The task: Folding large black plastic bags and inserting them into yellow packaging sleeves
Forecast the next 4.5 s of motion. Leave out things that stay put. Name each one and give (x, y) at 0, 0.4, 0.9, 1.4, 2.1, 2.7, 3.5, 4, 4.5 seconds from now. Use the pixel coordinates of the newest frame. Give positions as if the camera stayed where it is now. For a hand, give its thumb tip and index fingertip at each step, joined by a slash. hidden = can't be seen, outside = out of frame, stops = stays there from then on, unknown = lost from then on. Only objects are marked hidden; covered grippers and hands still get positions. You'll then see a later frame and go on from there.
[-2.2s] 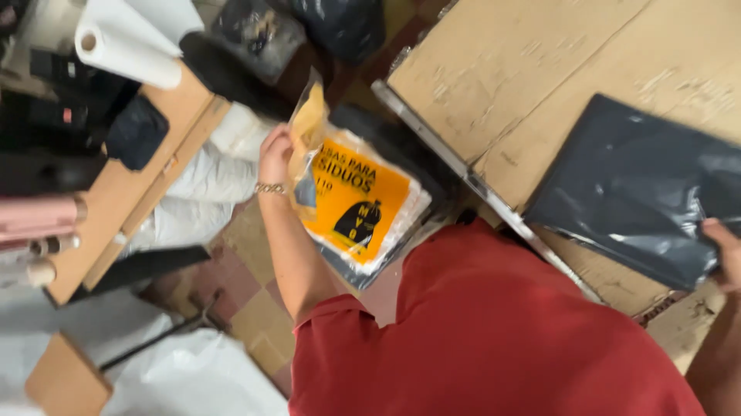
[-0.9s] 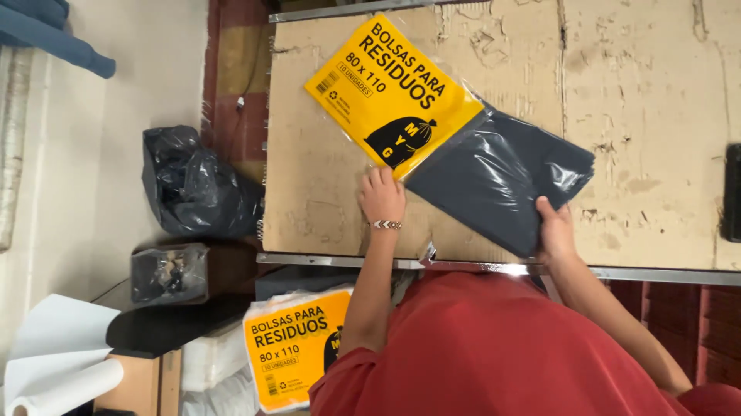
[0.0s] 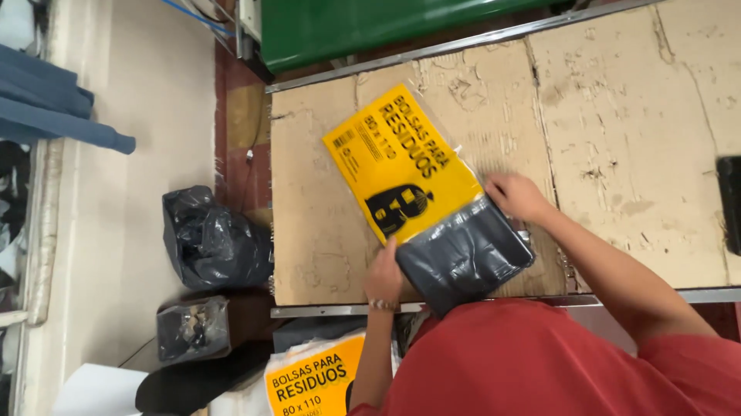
folded black plastic bag: (461, 252) (472, 237) hidden hidden hidden hidden hidden hidden hidden
yellow printed packaging sleeve: (402, 168) (452, 168) (454, 176) (481, 212) outside outside hidden hidden hidden
left hand: (390, 261)/(393, 240) (414, 249)/(418, 231) (426, 242)/(398, 226) (478, 257)/(471, 251) (550, 308)/(539, 317) (477, 262)/(480, 260) (422, 231)/(430, 225) (417, 232)/(423, 220) (415, 226)/(420, 218)
right hand: (486, 189)/(490, 195) (527, 210)/(530, 216) (507, 259)/(500, 268) (517, 229)/(483, 235) outside (682, 331)/(656, 333) (535, 193)/(552, 167) (540, 195)/(547, 175) (542, 190)/(549, 171)

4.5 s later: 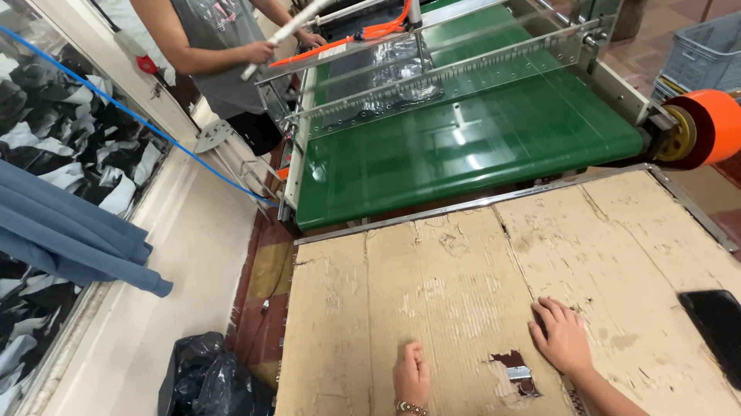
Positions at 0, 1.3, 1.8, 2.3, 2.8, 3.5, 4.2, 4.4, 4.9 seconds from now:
large black plastic bag: (376, 83) (376, 83) (390, 200) (390, 336) (409, 288) (405, 307) (416, 278) (428, 271) (442, 291)
left hand: (418, 359)/(422, 350) (379, 229)/(393, 231) (361, 288)/(369, 287) (316, 408)/outside (333, 340)/(321, 353) outside (418, 301)/(405, 276) (387, 281)/(371, 265) (391, 253)/(393, 251)
right hand: (530, 322)/(533, 304) (534, 341)/(534, 324) (514, 302)/(526, 275) (592, 408)/(593, 404) (544, 293)/(557, 293) (579, 373)/(589, 369) (449, 289)/(449, 263) (476, 237)/(492, 216) (484, 209)/(497, 201)

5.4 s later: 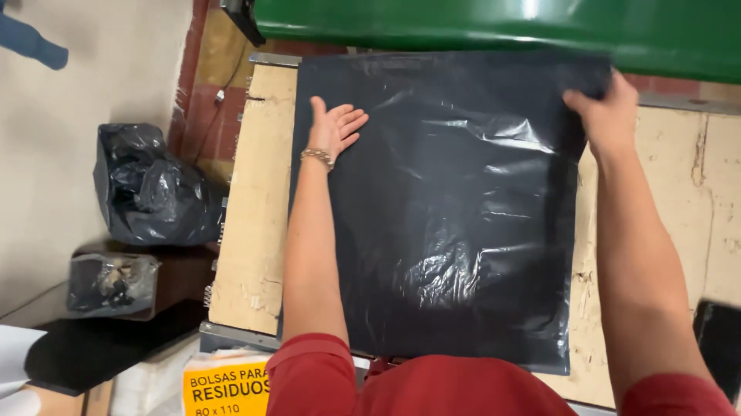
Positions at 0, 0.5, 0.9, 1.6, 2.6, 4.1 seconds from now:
large black plastic bag: (442, 208) (431, 242) (423, 233) (418, 250) (432, 258) (484, 276)
left hand: (310, 99)/(352, 106) (306, 134)/(295, 132) (353, 135)/(343, 106) (269, 214)/(280, 209) (420, 248)/(408, 214) (401, 259)/(396, 264)
right hand: (563, 102)/(577, 84) (573, 181)/(550, 165) (489, 157)/(495, 121) (599, 241)/(602, 242) (457, 249)/(480, 217) (487, 346)/(490, 341)

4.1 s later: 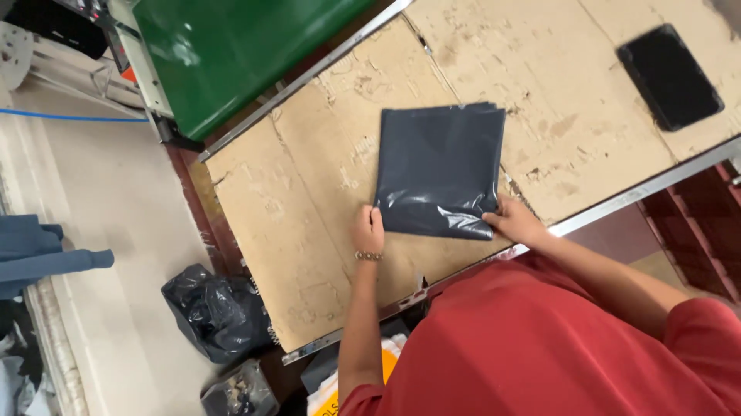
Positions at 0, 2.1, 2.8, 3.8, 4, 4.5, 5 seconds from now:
large black plastic bag: (440, 171) hidden (390, 202) (435, 223) (416, 204) (390, 190) (391, 189)
yellow printed packaging sleeve: (347, 389) outside outside (288, 184) (283, 186) (280, 183) (277, 202)
left hand: (376, 208)/(377, 214) (403, 380)/(393, 382) outside (340, 207)/(331, 204) (326, 234)/(315, 221) (323, 247)/(310, 239) (333, 255)/(324, 249)

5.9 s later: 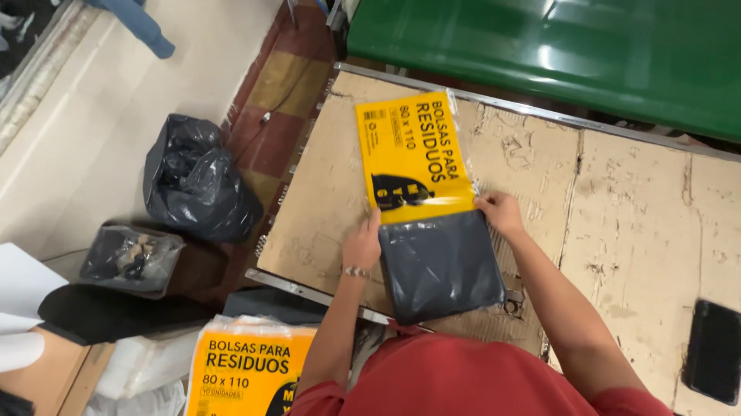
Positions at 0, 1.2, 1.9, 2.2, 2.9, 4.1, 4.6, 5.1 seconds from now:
yellow printed packaging sleeve: (415, 157) (494, 229) outside outside outside hidden hidden hidden
large black plastic bag: hidden hidden hidden hidden outside outside (532, 60) (601, 257)
left hand: (370, 233)/(378, 210) (467, 307)/(478, 312) (452, 274)/(460, 275) (485, 280)/(494, 283) (426, 242)/(435, 235) (455, 82)/(461, 90) (418, 150)/(430, 177) (327, 314)/(332, 320)
right hand: (475, 203)/(480, 203) (480, 276)/(462, 288) outside outside (673, 373)/(669, 404) (550, 247)/(558, 231) (562, 223)/(594, 198) (649, 384)/(636, 375)

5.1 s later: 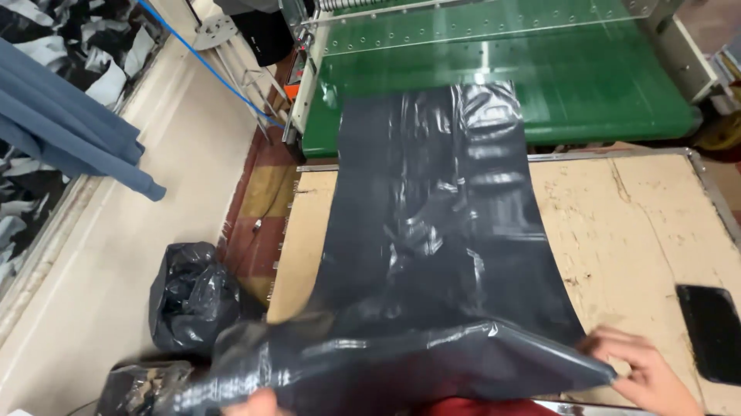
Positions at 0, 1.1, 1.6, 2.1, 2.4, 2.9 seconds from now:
large black plastic bag: (428, 260) (448, 218) (458, 248) (459, 244) (463, 251) (467, 256)
left hand: (278, 372)/(289, 379) (323, 321)/(323, 333) (435, 246)/(427, 227) (453, 229)/(450, 209) (387, 185)/(394, 181) (348, 212)/(346, 216)
right hand: (593, 367)/(590, 364) (571, 318)/(578, 298) (497, 262)/(500, 237) (503, 175)/(530, 148) (516, 174)/(524, 163) (568, 203)/(563, 194)

